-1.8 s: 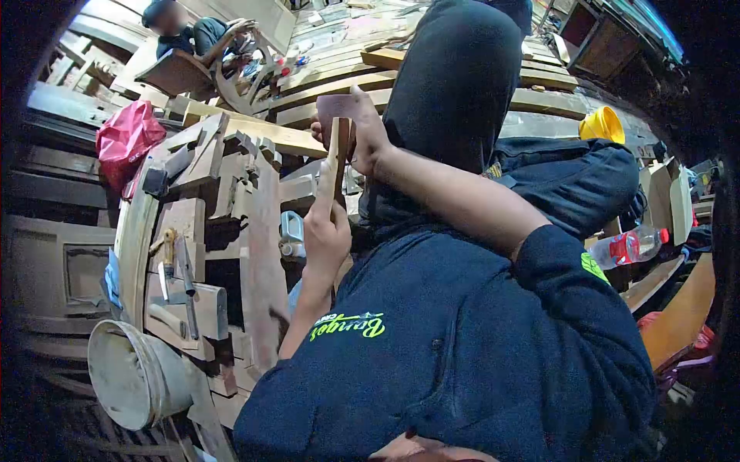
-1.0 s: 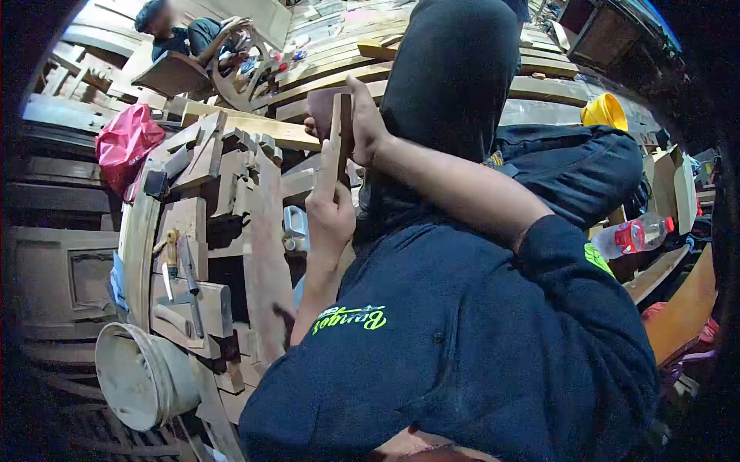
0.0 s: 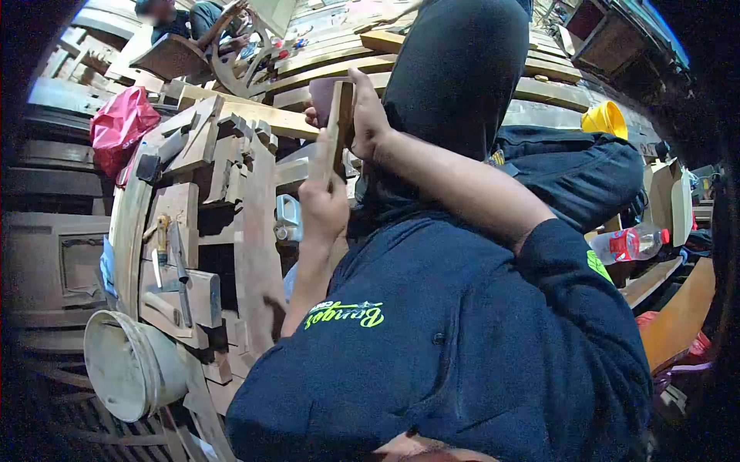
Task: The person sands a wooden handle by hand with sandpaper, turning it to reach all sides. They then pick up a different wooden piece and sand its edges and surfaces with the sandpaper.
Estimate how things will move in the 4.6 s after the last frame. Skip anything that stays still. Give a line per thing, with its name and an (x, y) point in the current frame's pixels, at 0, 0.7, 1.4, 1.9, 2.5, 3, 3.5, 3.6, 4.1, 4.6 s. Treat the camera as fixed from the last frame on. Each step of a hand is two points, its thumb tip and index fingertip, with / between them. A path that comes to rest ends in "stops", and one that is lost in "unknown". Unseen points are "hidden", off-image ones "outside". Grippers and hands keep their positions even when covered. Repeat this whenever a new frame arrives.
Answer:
light wooden handle: (336, 132) (303, 143) (322, 150) (287, 159) (287, 155) (305, 156) (305, 164) (305, 165) (267, 174) (265, 207)
left hand: (336, 171)/(321, 130) (340, 168)/(327, 160) (350, 183)/(342, 171) (323, 179)/(323, 182) (322, 171)/(317, 179) (342, 184)/(337, 183) (341, 188)/(337, 189) (340, 190)/(335, 191) (295, 191)/(293, 192) (273, 227)/(268, 226)
right hand: (351, 68)/(312, 91) (354, 64)/(312, 87) (350, 67)/(320, 81) (334, 80)/(317, 84) (337, 78)/(324, 82) (336, 80)/(320, 83) (345, 77)/(330, 76) (343, 77)/(329, 77) (341, 81)/(328, 82) (331, 87)/(322, 92)

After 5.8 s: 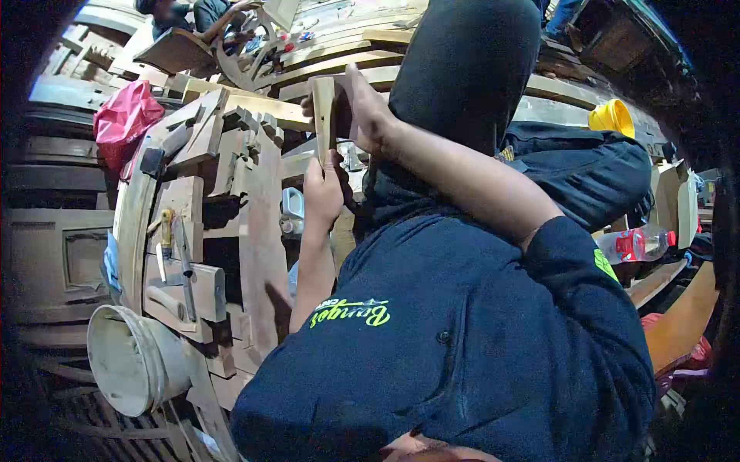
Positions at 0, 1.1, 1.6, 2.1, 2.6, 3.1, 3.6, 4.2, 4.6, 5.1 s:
light wooden handle: (324, 129) (342, 125) (345, 118) (341, 117) (328, 114) (339, 118) (289, 163) (250, 170) (241, 182) (247, 163)
reddish-brown sandpaper sheet: (341, 106) (331, 98) (333, 97) (327, 93) (317, 90) (327, 92) (335, 101) (299, 164) (285, 174) (297, 160)
left hand: (332, 149)/(339, 161) (341, 152)/(345, 164) (344, 142)/(351, 155) (339, 141)/(348, 157) (333, 139)/(332, 151) (338, 141)/(342, 158) (293, 190)/(302, 202) (294, 174)/(286, 181) (279, 182)/(270, 188) (289, 170)/(277, 174)
right hand: (351, 63)/(310, 87) (367, 61)/(323, 87) (361, 63)/(324, 88) (358, 60)/(320, 86) (358, 56)/(317, 84) (366, 56)/(320, 84) (344, 67)/(321, 84) (307, 108)/(303, 89) (597, 66)/(590, 49) (651, 150)/(651, 140)

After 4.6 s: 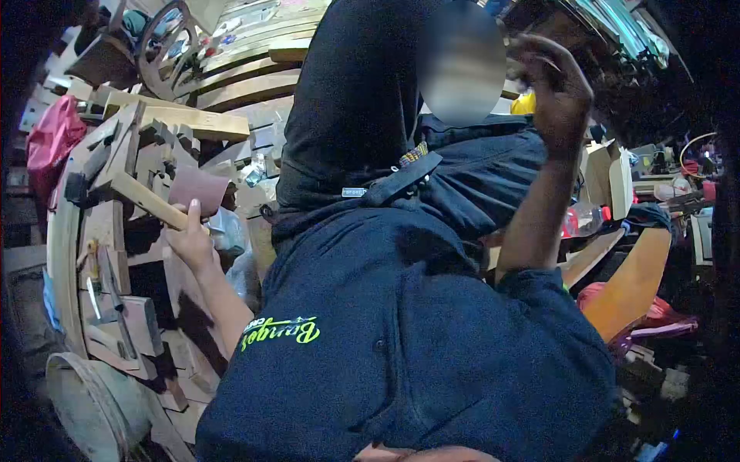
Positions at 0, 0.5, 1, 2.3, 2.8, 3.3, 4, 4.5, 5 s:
light wooden handle: (156, 204) (160, 183) (163, 187) (161, 196) (160, 190) (155, 199) (163, 190) (173, 179) (243, 170)
reddish-brown sandpaper sheet: (199, 191) (209, 174) (208, 175) (206, 181) (207, 177) (202, 183) (212, 181) (245, 189) (272, 146)
left hand: (194, 200)/(185, 207) (201, 186)/(190, 192) (206, 186)/(194, 188) (198, 196)/(190, 200) (199, 192)/(191, 193) (198, 198)/(189, 199) (207, 194)/(196, 196) (238, 202)/(219, 204) (250, 203)/(252, 203)
right hand: (527, 57)/(521, 41) (581, 134)/(581, 125) (587, 138)/(577, 118) (459, 170)/(455, 139) (451, 176)/(447, 149) (579, 120)/(580, 110) (454, 160)/(457, 135) (254, 171)/(253, 151) (260, 145)/(253, 147)

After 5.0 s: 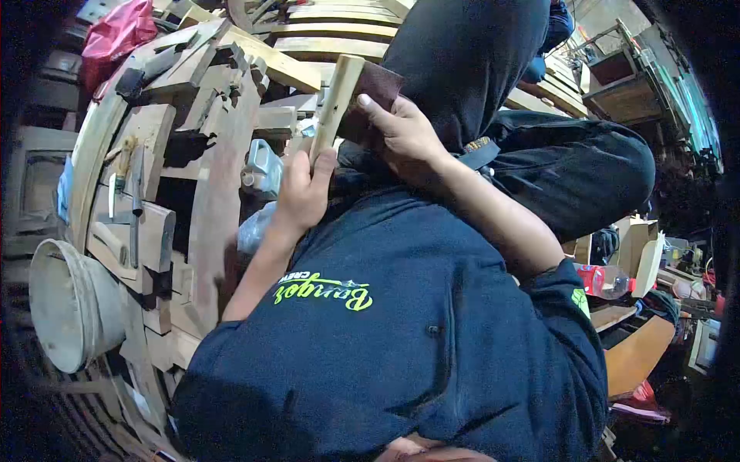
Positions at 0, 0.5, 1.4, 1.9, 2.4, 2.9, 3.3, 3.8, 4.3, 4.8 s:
light wooden handle: (332, 113) (317, 99) (334, 98) (336, 101) (305, 108) (332, 112) (334, 113) (276, 137) (266, 102) (277, 58)
reddish-brown sandpaper sheet: (370, 100) (360, 102) (366, 103) (368, 100) (366, 97) (375, 95) (376, 92) (377, 92) (674, 180) (651, 201)
left hand: (330, 147)/(326, 150) (322, 125)/(324, 134) (339, 128)/(333, 133) (334, 129)/(332, 137) (297, 144)/(298, 144) (328, 148)/(328, 145) (330, 144)/(330, 153) (285, 163)/(278, 168) (282, 124)/(285, 132) (300, 68)/(319, 75)
right hand: (360, 95)/(349, 95) (355, 103)/(346, 112) (372, 87)/(367, 113) (364, 97)/(362, 126) (384, 87)/(378, 116) (386, 88)/(370, 114) (394, 87)/(377, 109) (403, 88)/(378, 107) (686, 225)/(696, 181) (662, 224)/(662, 205)

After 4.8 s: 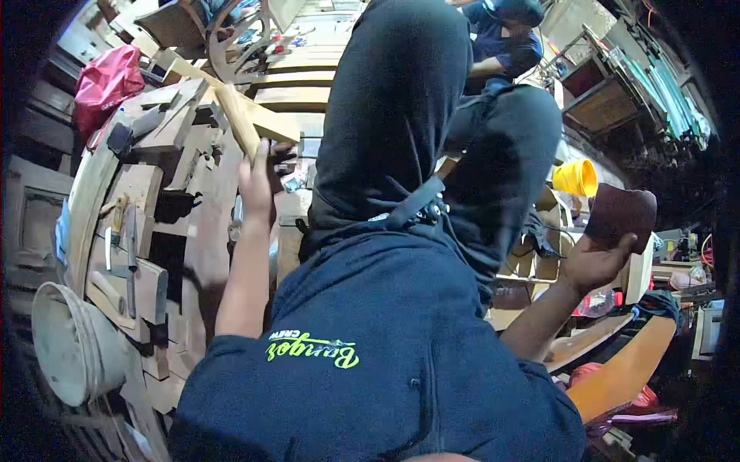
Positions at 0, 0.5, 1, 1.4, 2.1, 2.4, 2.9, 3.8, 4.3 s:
light wooden handle: (244, 131) (277, 99) (329, 90) (318, 92) (356, 103) (316, 107) (308, 142) (451, 95) (459, 93)
reddish-brown sandpaper sheet: (621, 217) (580, 230) (566, 233) (570, 194) (550, 130) (518, 119) (488, 123) (462, 94) (458, 69)
left hand: (264, 139)/(283, 144) (295, 107)/(308, 114) (341, 103)/(347, 113) (333, 101)/(342, 108) (366, 116)/(369, 124) (329, 112)/(336, 120) (322, 144)/(329, 154) (445, 114)/(443, 105) (305, 199)/(296, 195)
right hand: (634, 239)/(634, 217) (596, 247)/(593, 232) (571, 250)/(582, 235) (578, 207)/(584, 193) (563, 129)/(555, 123) (531, 115)/(523, 113) (496, 118)/(491, 119) (476, 83)/(448, 87) (465, 62)/(456, 63)

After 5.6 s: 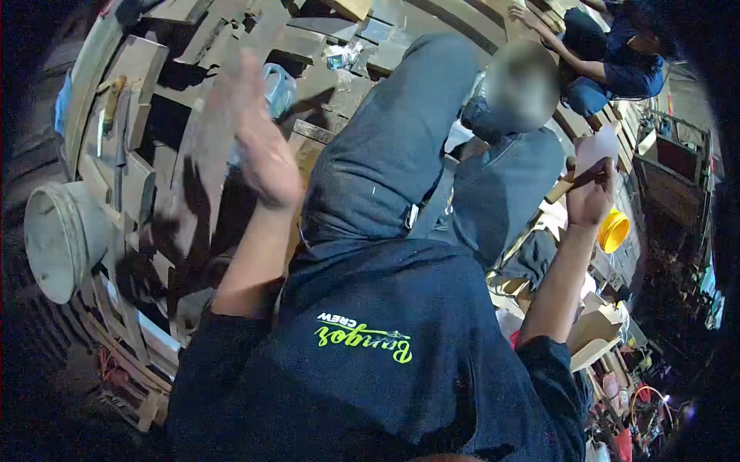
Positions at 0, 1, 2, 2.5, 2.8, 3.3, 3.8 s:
light wooden handle: (564, 185) (565, 241) (543, 205) (414, 80) (457, 97) (467, 105) (476, 117)
reddish-brown sandpaper sheet: (595, 154) (613, 219) (592, 188) (469, 136) (478, 107) (495, 113) (494, 120)
left hand: (300, 122)/(294, 85) (269, 152)/(275, 131) (386, 150)/(391, 129) (411, 115)/(417, 108) (444, 123)/(424, 127) (453, 133)/(431, 138) (463, 142)/(437, 144)
right hand: (608, 165)/(595, 142) (626, 240)/(621, 199) (611, 212)/(602, 178) (489, 139)/(477, 135) (501, 102)/(475, 85) (520, 115)/(475, 82) (523, 132)/(484, 97)

